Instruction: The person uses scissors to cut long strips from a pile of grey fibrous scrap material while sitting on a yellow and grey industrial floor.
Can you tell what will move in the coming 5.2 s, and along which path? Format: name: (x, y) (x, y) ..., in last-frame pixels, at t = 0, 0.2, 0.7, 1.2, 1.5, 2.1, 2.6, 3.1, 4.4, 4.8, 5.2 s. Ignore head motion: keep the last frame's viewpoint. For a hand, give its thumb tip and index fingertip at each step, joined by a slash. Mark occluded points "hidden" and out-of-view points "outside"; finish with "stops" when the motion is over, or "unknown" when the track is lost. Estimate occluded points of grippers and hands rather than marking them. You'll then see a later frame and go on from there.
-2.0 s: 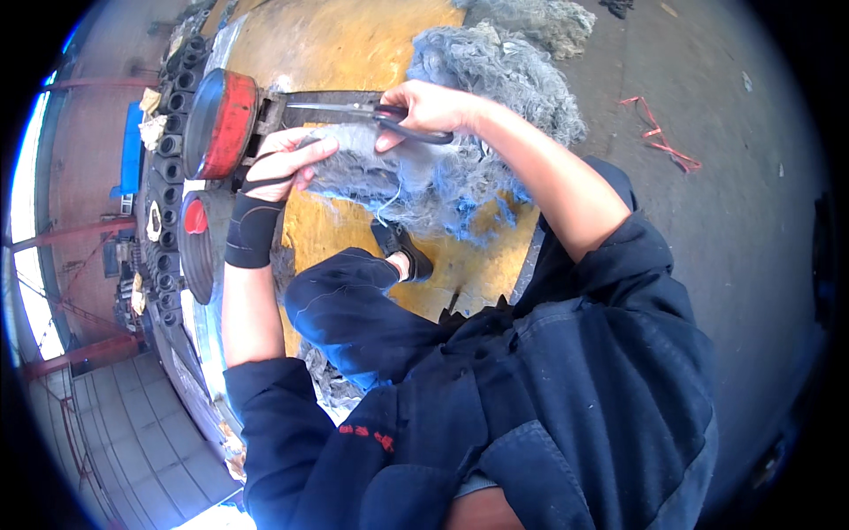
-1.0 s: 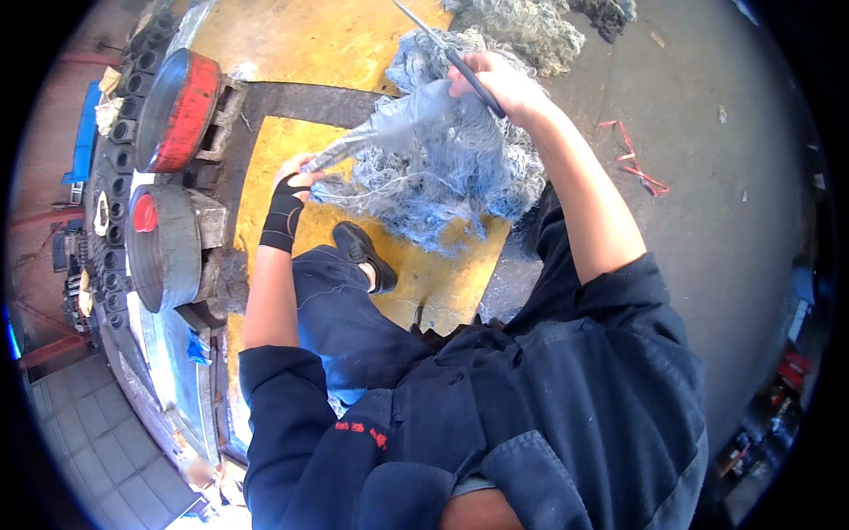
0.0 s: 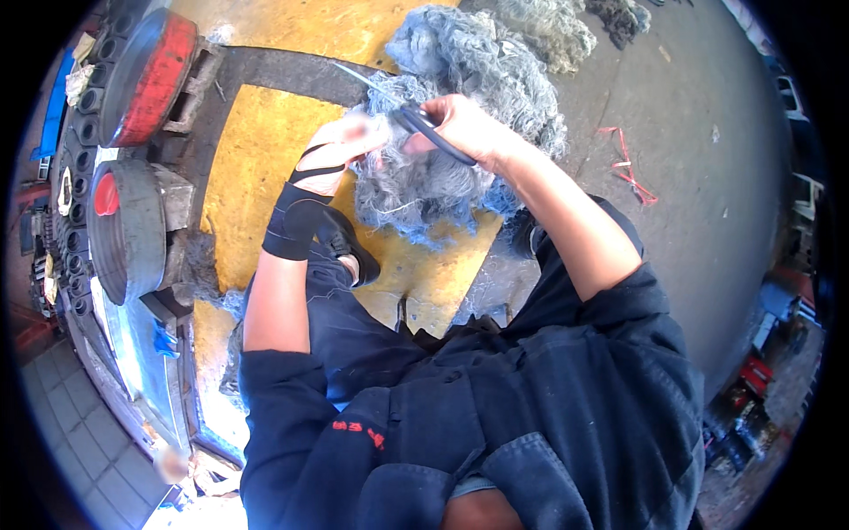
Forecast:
black-handled scissors: (409, 117) (416, 105) (419, 98) (483, 86) (428, 184) (409, 206) (408, 188) (416, 180) (418, 118) (546, 85) (598, 95)
grey fibre bundle with white thread: (405, 172) (399, 173) (404, 173) (389, 184) (358, 188) (360, 186) (369, 180) (374, 179) (385, 178) (398, 155) (379, 133)
left hand: (379, 139)/(387, 133) (382, 145)/(387, 142) (388, 149)/(397, 142) (347, 149)/(359, 152) (335, 151)/(347, 152) (344, 145)/(355, 141) (362, 141)/(368, 138) (373, 142)/(380, 138) (330, 134)/(339, 119) (238, 194)/(233, 156) (149, 190)/(143, 175)
right hand: (405, 152)/(407, 135) (433, 130)/(447, 112) (431, 127)/(442, 110) (461, 93)/(499, 106) (411, 178)/(429, 224) (400, 172)/(402, 245) (396, 154)/(390, 212) (400, 155)/(406, 205) (425, 153)/(439, 131) (543, 82)/(549, 92) (588, 85)/(583, 90)

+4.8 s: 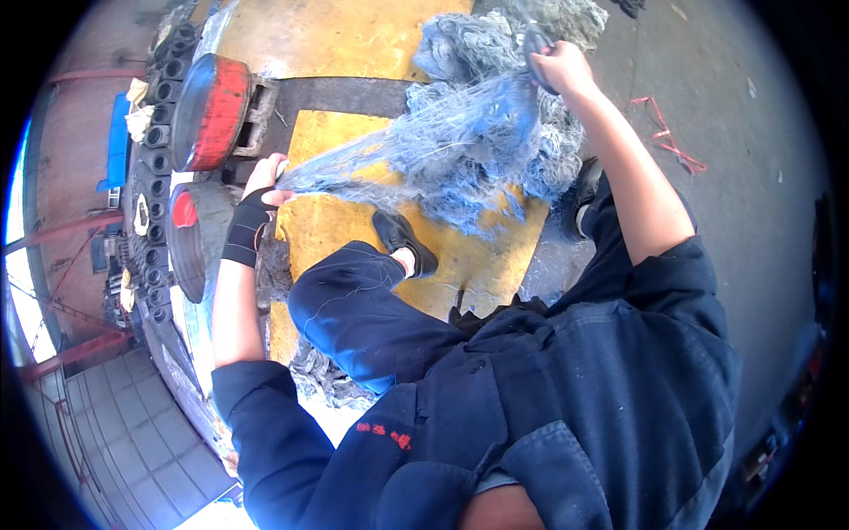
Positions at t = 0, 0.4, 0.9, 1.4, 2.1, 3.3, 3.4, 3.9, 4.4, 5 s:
black-handled scissors: (537, 60) (597, 58) (639, 87) (571, 48) (379, 108) (403, 183) (409, 181) (457, 118) (428, 101) (472, 64)
grey fibre bundle with white thread: (418, 146) (401, 131) (256, 199) (215, 205) (239, 116) (206, 201) (200, 203) (199, 276) (194, 289) (217, 216)
grey fibre clump: hidden hidden (548, 104) (515, 118) hidden hidden hidden hidden hidden hidden
left hand: (294, 193)/(289, 164) (223, 198)/(217, 186) (174, 222)/(182, 220) (128, 233)/(131, 225) (130, 160)/(145, 123) (199, 202)/(223, 185) (185, 208)/(206, 193) (193, 267)/(203, 268) (183, 277)/(193, 281) (215, 207)/(223, 207)
right hand: (532, 57)/(544, 66) (583, 51)/(582, 58) (640, 78)/(638, 80) (568, 64)/(585, 62) (382, 171)/(393, 118) (394, 205)/(402, 198) (400, 198)/(411, 196) (436, 124)/(440, 122) (422, 124)/(428, 117) (471, 74)/(495, 72)

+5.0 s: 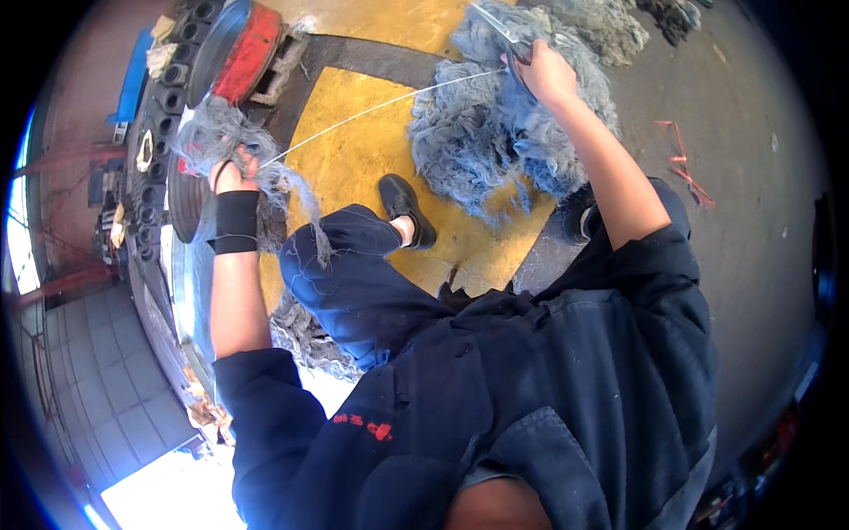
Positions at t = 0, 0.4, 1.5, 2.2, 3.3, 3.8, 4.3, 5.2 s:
black-handled scissors: (513, 48) (483, 148) (431, 160) (503, 100) (598, 61) (624, 55) (607, 56) (455, 68)
grey fibre bundle with white thread: (228, 143) (266, 136) (276, 163) (170, 269) hidden hidden hidden hidden
grey fibre clump: hidden hidden hidden hidden (535, 156) (535, 156) (507, 227) (278, 145)
left hand: (226, 137)/(234, 139) (267, 131)/(275, 132) (274, 170)/(284, 166) (173, 282)/(178, 280) (245, 207)/(250, 208) (559, 149)/(545, 103) (479, 242)/(496, 239) (198, 147)/(198, 117)
right hand: (511, 56)/(534, 60) (468, 126)/(478, 182) (424, 133)/(442, 182) (488, 71)/(493, 110) (604, 11)/(580, 43) (643, 1)/(607, 20) outside/(599, 25) (455, 89)/(457, 82)

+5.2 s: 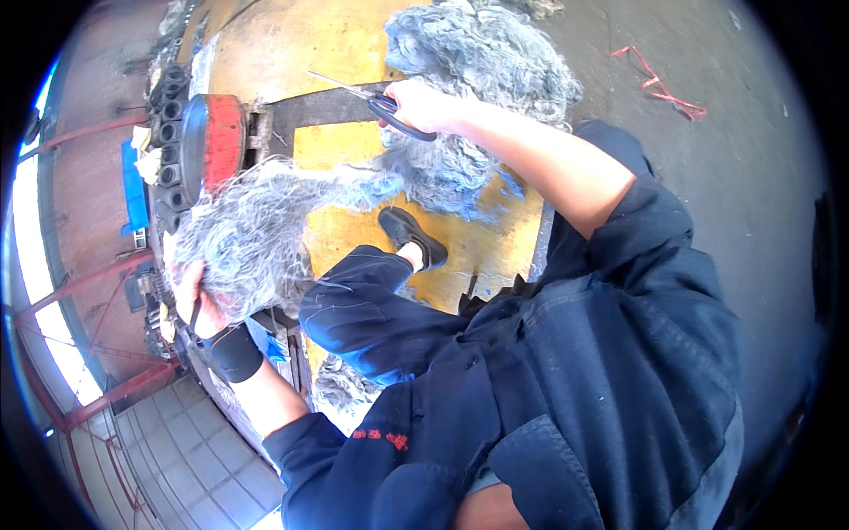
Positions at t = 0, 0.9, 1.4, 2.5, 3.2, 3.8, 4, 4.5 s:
black-handled scissors: (378, 103) (368, 81) (404, 23) (358, 121) (370, 82) (363, 82) (370, 66) (380, 168)
grey fibre clump: (259, 232) (250, 213) (370, 112) (365, 163) (376, 148) (376, 151) (381, 157) (374, 169)
left hand: (193, 263)/(185, 238) (176, 301)/(174, 282) (297, 187)/(289, 173) (323, 145)/(324, 140) (348, 161)/(343, 128) (348, 139)/(357, 137) (345, 148)/(355, 144) (340, 154)/(344, 154)
right hand: (386, 122)/(387, 114) (361, 96)/(353, 88) (400, 42)/(403, 29) (370, 140)/(372, 122) (379, 101)/(377, 93) (372, 95)/(380, 90) (358, 83)/(380, 81) (366, 168)/(406, 192)

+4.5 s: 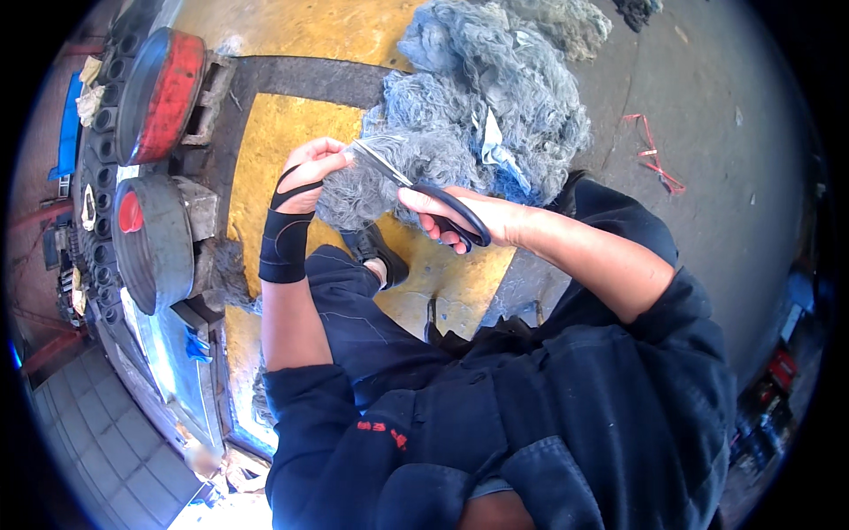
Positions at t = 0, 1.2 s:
black-handled scissors: (418, 195) (408, 178)
left hand: (347, 153)/(349, 153) (355, 143)/(365, 134)
right hand: (404, 193)/(439, 231) (393, 175)/(432, 211)

